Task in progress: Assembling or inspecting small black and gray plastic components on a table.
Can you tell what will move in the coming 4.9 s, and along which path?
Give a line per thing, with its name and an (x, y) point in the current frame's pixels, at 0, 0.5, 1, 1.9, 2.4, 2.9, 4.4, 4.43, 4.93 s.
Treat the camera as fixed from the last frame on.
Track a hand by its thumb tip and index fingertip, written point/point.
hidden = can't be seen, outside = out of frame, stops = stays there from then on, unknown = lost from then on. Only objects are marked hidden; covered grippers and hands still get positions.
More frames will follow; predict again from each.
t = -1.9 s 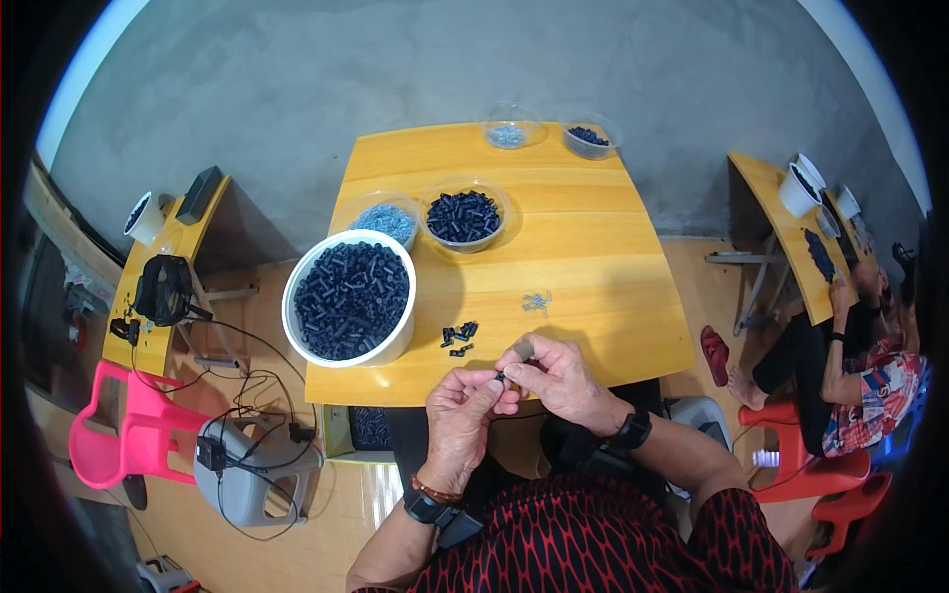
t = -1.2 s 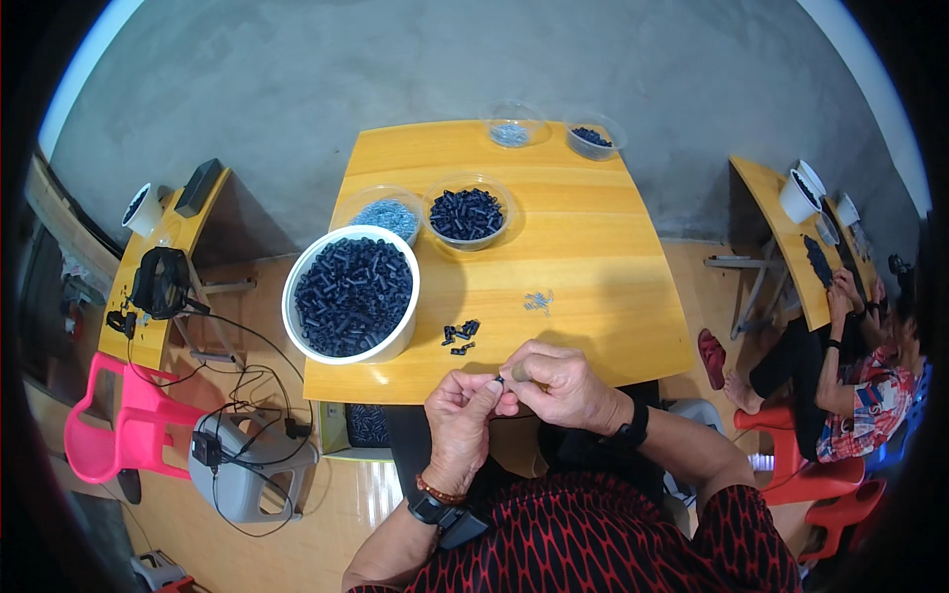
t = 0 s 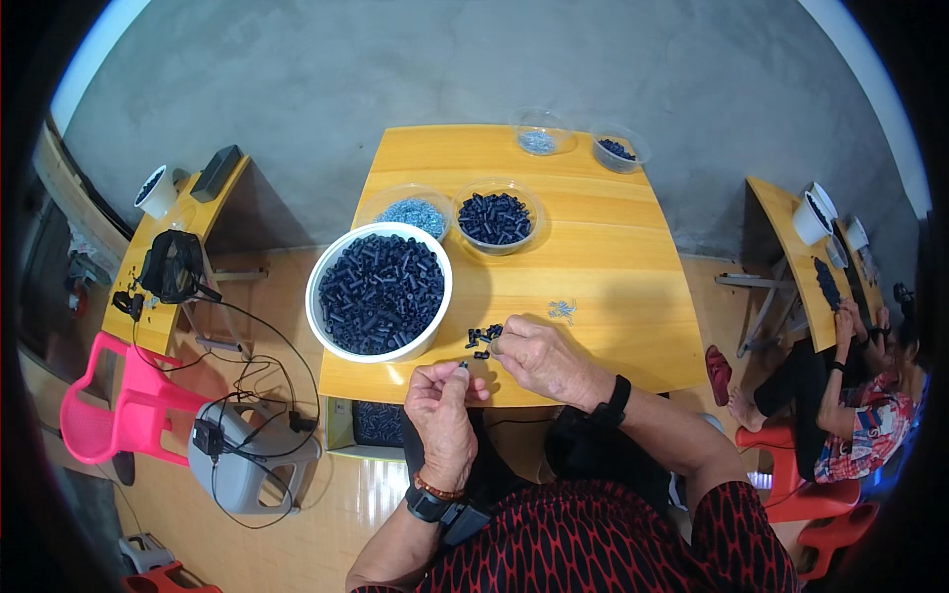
small black plastic tube: (463, 365) (477, 366) (493, 370) (490, 375) (498, 371) (507, 380) hidden hidden hidden
small black plastic insert: hidden (501, 353) (497, 363) (493, 371) (501, 366) hidden hidden hidden hidden
small black plastic tube: hidden hidden hidden hidden hidden (481, 354) (478, 358) (478, 358) (508, 360)
left hand: (458, 368)/(455, 368) (472, 368)/(471, 363) (488, 373)/(491, 364) (488, 375)/(491, 371) (491, 376)/(497, 371) (498, 381)/(509, 379) (371, 422)/(369, 430) (363, 423)/(362, 432) (359, 418)/(358, 415)
right hand: (504, 357)/(506, 355) (514, 352)/(518, 351) (510, 359)/(500, 357) (502, 367)/(500, 369) (513, 380)/(509, 357) (513, 391)/(506, 363) (486, 365)/(494, 363) (487, 366)/(495, 363) (514, 361)/(513, 358)

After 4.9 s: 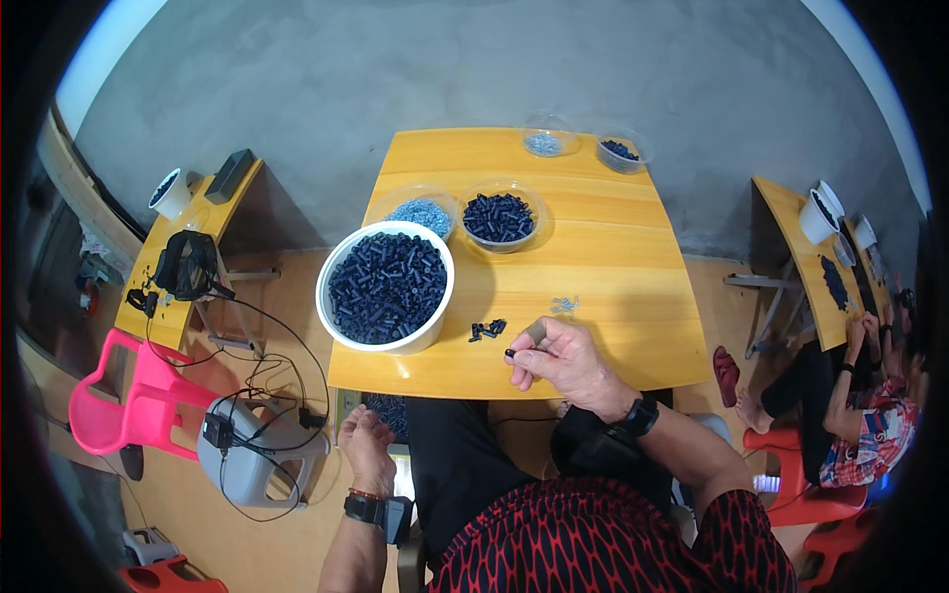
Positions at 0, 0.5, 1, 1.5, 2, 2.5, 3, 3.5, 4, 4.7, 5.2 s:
small black plastic tube: (510, 353) (506, 385) (504, 366) (501, 366) (517, 369) (518, 374) (513, 372) (490, 368) (461, 363) (498, 367) (504, 371)
tiny gray spring: hidden hidden hidden (572, 311) (532, 360) (519, 368) (515, 369) hidden hidden hidden hidden
left hand: (367, 411)/(366, 409) (503, 392)/(497, 381) (504, 369)/(501, 369) (503, 369)/(499, 368) (514, 376)/(513, 370) (517, 378)/(513, 377) (512, 378)/(512, 376) (498, 374)/(494, 374) (461, 366)/(460, 368) (497, 372)/(495, 370) (504, 374)/(503, 371)
right hand: (517, 355)/(516, 352) (517, 384)/(512, 380) (582, 316)/(590, 318) (576, 322)/(587, 319) (543, 361)/(541, 360) (531, 373)/(522, 364) (531, 375)/(530, 370) (510, 346)/(511, 344) (488, 353)/(489, 349) (524, 358)/(527, 354) (522, 363)/(513, 357)

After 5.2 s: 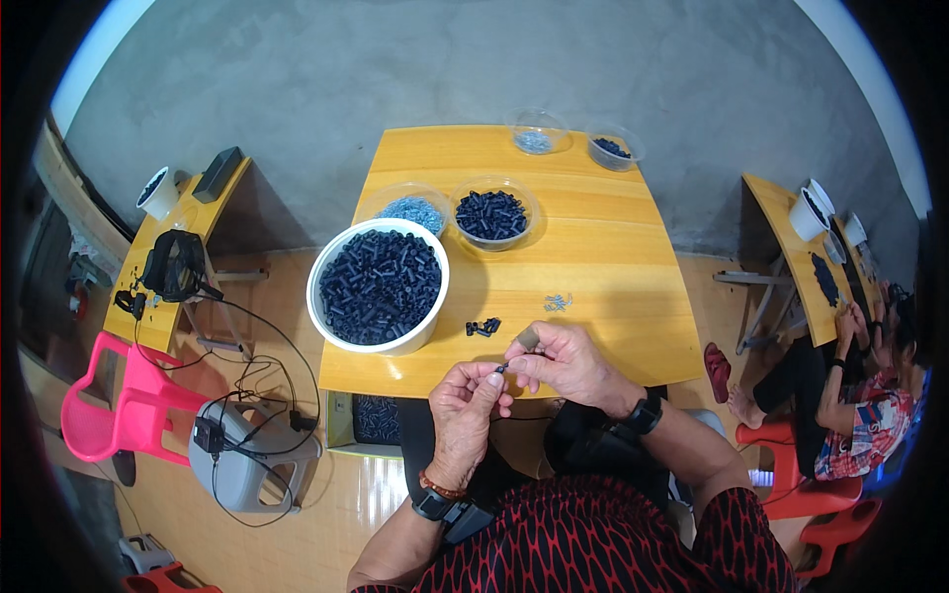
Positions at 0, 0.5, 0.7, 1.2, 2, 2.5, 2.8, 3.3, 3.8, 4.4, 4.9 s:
left hand: (498, 373)/(496, 370) (498, 373)/(497, 373) (498, 374)/(497, 373) (497, 374)/(498, 374) (497, 373)/(496, 374) (495, 374)/(496, 375) (499, 377)/(497, 380) (497, 378)/(499, 378) (503, 383)/(506, 386) (417, 371)/(423, 382) (311, 395)/(327, 399)
right hand: (516, 362)/(507, 356) (513, 358)/(506, 355) (514, 359)/(507, 357) (515, 358)/(506, 357) (510, 359)/(504, 356) (508, 361)/(502, 360) (506, 363)/(502, 366) (513, 386)/(504, 363) (511, 397)/(511, 377) (506, 354)/(500, 336) (500, 329)/(496, 319)

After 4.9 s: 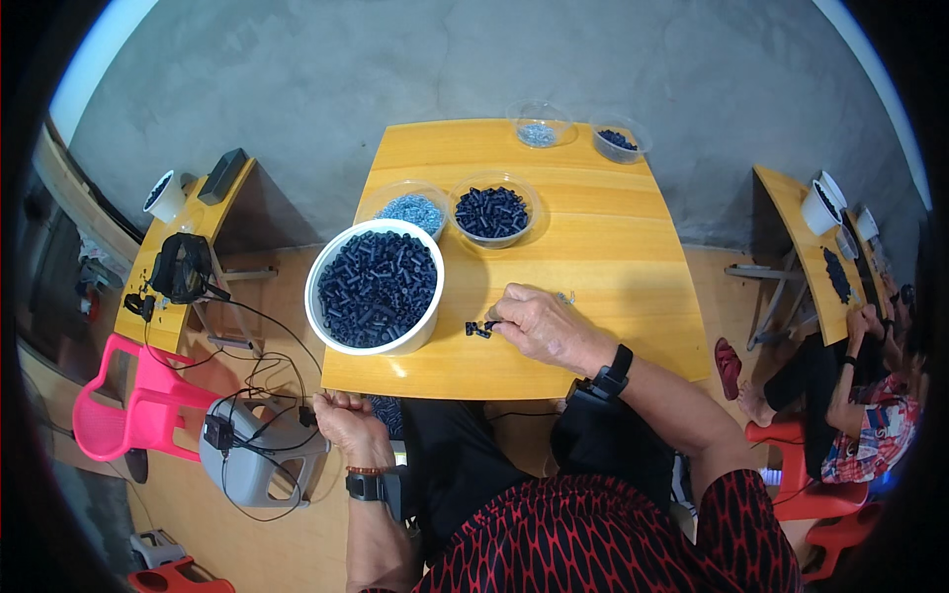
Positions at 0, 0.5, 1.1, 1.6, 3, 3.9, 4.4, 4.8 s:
small black plastic tube: (491, 325) (512, 322) (531, 357) (498, 392) (498, 367) (500, 375) (496, 368) (491, 367)
left hand: (316, 393)/(330, 397) (361, 383)/(370, 382) (454, 405)/(463, 416) (486, 388)/(492, 382) (495, 369)/(493, 365) (502, 378)/(496, 379) (492, 371)/(492, 371) (488, 368)/(488, 368)
right hand: (501, 328)/(497, 318) (519, 327)/(523, 321) (535, 364)/(538, 357) (510, 395)/(511, 392) (525, 364)/(517, 363) (514, 374)/(506, 365) (511, 367)/(516, 364) (505, 359)/(510, 358)

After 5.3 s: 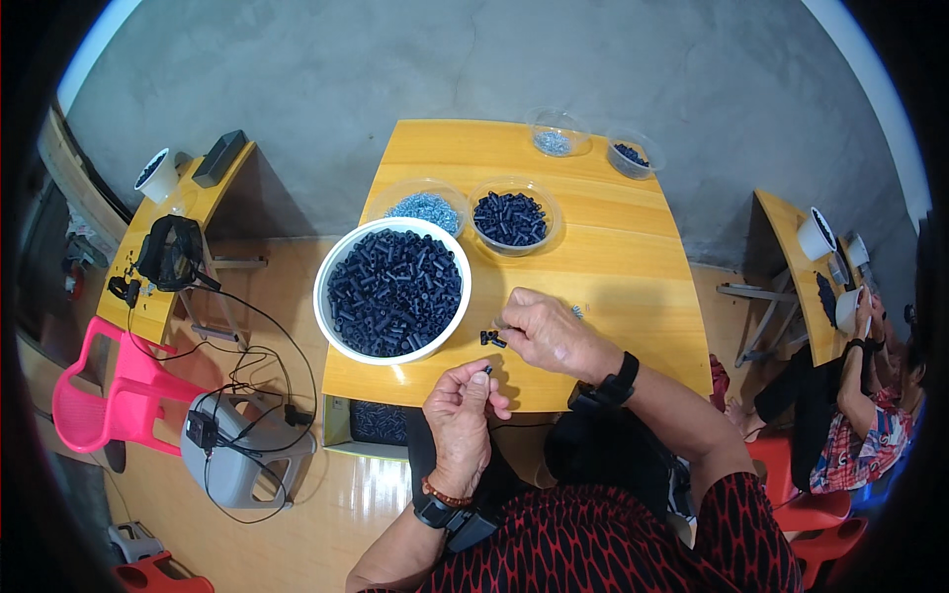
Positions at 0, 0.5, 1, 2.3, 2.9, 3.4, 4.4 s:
left hand: (481, 373)/(486, 364) (486, 371)/(488, 365) (484, 370)/(486, 366) (487, 373)/(493, 370) (485, 377)/(489, 375) (489, 380)/(502, 376) (504, 387)/(505, 394)
right hand: (507, 333)/(506, 327) (508, 332)/(512, 323) (525, 334)/(522, 331) (507, 366)/(512, 367) (499, 377)/(500, 376) (507, 401)/(505, 372) (514, 401)/(500, 373)

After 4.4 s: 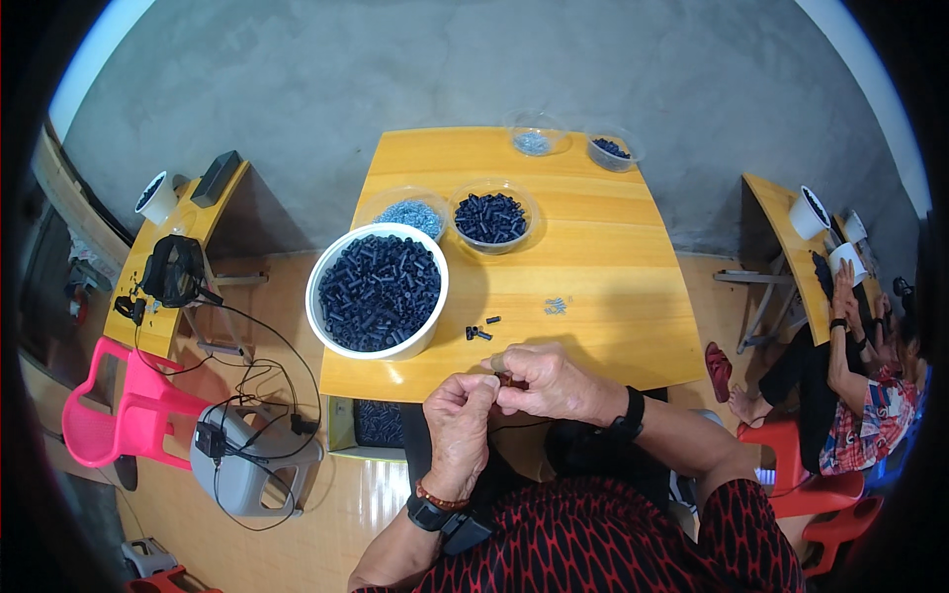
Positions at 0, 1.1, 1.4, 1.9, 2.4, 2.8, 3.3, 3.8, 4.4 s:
handful of black plastic tubes: hidden hidden hidden hidden (375, 276) (340, 273) (357, 271) (341, 283) (497, 358)
left hand: (489, 379)/(491, 386) (307, 401)/(307, 409) (294, 407)/(292, 404) (351, 324)/(336, 301) (388, 307)/(389, 281) (358, 273)/(359, 268) (341, 249)/(363, 243) (304, 256)/(342, 243) (438, 306)/(518, 300)
right hand: (500, 392)/(485, 365) (586, 363)/(583, 357) (584, 357)/(580, 352) stops

